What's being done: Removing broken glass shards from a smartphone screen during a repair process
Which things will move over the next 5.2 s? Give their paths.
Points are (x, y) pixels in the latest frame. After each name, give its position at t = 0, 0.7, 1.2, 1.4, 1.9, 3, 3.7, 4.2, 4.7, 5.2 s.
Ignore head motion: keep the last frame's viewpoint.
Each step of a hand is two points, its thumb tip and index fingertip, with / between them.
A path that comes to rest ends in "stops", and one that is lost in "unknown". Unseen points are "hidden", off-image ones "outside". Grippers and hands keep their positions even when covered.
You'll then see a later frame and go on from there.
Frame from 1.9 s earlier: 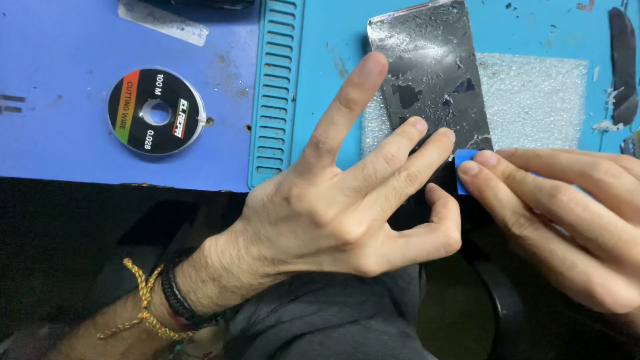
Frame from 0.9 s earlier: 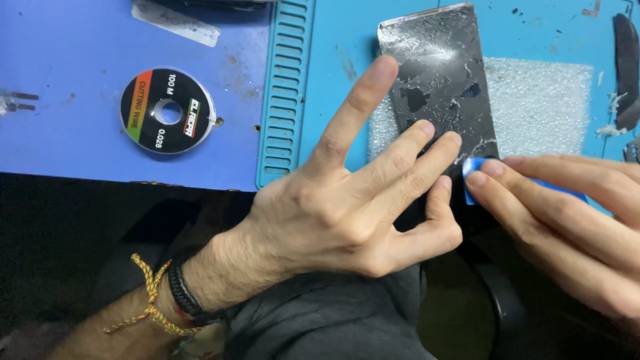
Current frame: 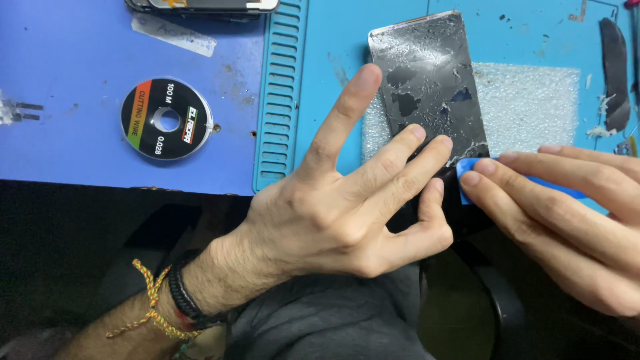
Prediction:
blue plastic pry card: (518, 184) (515, 181) (517, 185) (527, 195) (517, 195) (510, 188) (514, 193) (521, 190) (522, 185) (520, 179)
right hand: (513, 226)/(467, 181) (510, 231)/(465, 177) (503, 235)/(465, 179) (501, 227)/(460, 174) (517, 246)/(466, 192) (498, 239)/(457, 186) (499, 234)/(465, 188) (506, 230)/(471, 183) (504, 227)/(470, 179) (504, 219)/(469, 175)

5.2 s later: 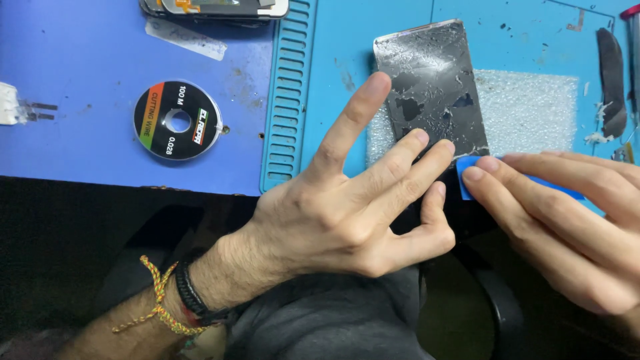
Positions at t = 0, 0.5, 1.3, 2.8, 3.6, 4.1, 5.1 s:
black smartphone screen with glue residue: (439, 129) (439, 128) (432, 127) (438, 130) (502, 144) (496, 142) (469, 217)
blue plastic pry card: (520, 182) (506, 190) (497, 188) hidden (624, 185) outside outside
left hand: (438, 189)/(424, 203) (437, 191)/(426, 204) (423, 193)/(416, 209) (423, 185)/(415, 204) (513, 150)/(504, 160) (540, 118)/(549, 112) (495, 175)/(466, 158)
right hand: (504, 221)/(471, 178) (497, 238)/(462, 189) (483, 233)/(451, 185) unknown

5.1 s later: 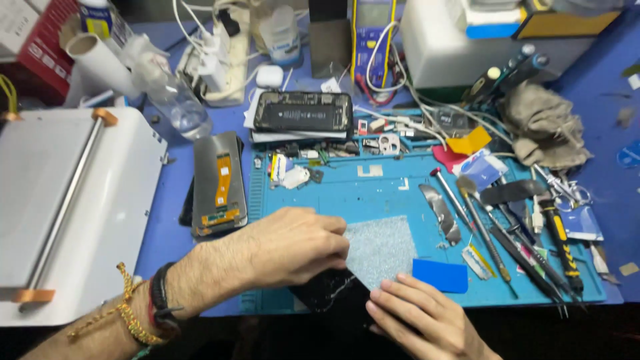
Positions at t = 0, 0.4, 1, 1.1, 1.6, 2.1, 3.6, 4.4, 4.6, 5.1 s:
black smartphone screen with glue residue: (335, 292) (338, 294) (361, 332) (338, 352) outside outside stops
left hand: (345, 266)/(332, 259) (314, 254)/(312, 261) (299, 310)/(315, 270) (291, 295)/(317, 258) (259, 278)/(335, 278) (262, 283)/(341, 277) (279, 283)/(346, 261) (271, 287)/(350, 262) (270, 290)/(350, 264) (270, 293)/(347, 264)
right hand: (387, 332)/(370, 309) (412, 318)/(415, 258) (378, 337)/(358, 307) (368, 359)/(349, 299) (357, 335)/(335, 347) (341, 355)/(328, 335) (352, 353)/outside (346, 347)/outside (347, 350)/(323, 344) (351, 343)/(329, 345)

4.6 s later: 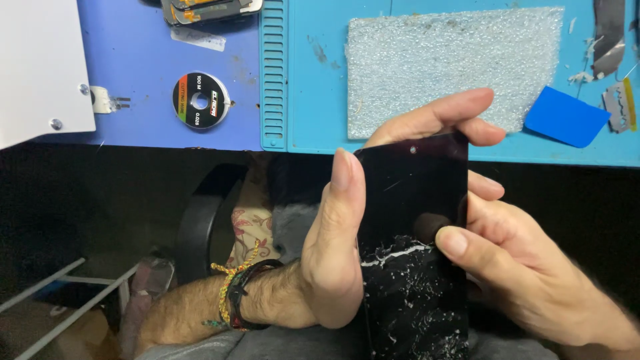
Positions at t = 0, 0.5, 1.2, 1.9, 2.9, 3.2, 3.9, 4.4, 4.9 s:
black smartphone screen with glue residue: (414, 256) (411, 257) (411, 259) (421, 229) (453, 126) (448, 129) (448, 147) (445, 120) (447, 112)
left hand: (358, 149)/(481, 114) (355, 154)/(477, 114) (361, 157)/(471, 120) (356, 136)/(466, 115) outside outside outside outside (411, 21)/(547, 39)
right hand: (442, 235)/(388, 216) (448, 227)/(394, 216) (440, 233)/(414, 237) (473, 211)/(405, 215) (479, 87)/(420, 110) (499, 96)/(457, 87) (487, 109)/(439, 107) (524, 103)/(475, 150) (529, 89)/(481, 104)

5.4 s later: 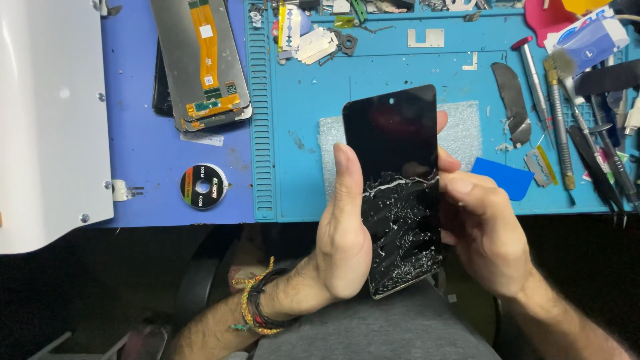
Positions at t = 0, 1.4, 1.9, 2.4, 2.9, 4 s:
black smartphone screen with glue residue: (399, 192) (393, 197) (393, 203) (390, 205) (406, 208) (410, 218)
left hand: (350, 148)/(448, 140) (333, 150)/(437, 137) (336, 155)/(428, 135) (332, 156)/(431, 136) (346, 168)/(442, 142) (354, 175)/(451, 153)
right hand: (442, 178)/(435, 189) (445, 186)/(437, 199) (447, 200)/(434, 203) (429, 191)/(445, 225) (430, 175)/(388, 163) (418, 211)/(400, 186)

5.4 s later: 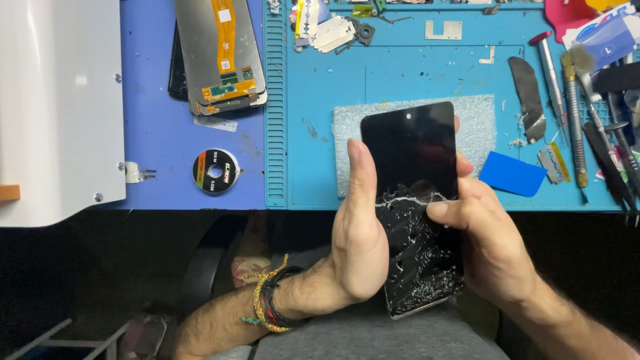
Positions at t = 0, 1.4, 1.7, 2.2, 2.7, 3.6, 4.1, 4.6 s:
black smartphone screen with glue residue: (416, 209) (412, 209) (410, 207) (400, 202) (405, 210) (405, 205) stops
left hand: (355, 143)/(452, 139) (356, 141)/(456, 134) (356, 140)/(456, 133) (340, 135)/(442, 122) (345, 153)/(444, 129) (349, 154)/(448, 138) (347, 151)/(457, 144) (338, 139)/(449, 130)
right hand: (433, 206)/(411, 194) (433, 202)/(414, 205) (427, 193)/(414, 204) (454, 187)/(415, 202) (429, 197)/(414, 203) (429, 191)/(409, 205) (432, 198)/(399, 210) (444, 190)/(400, 206)

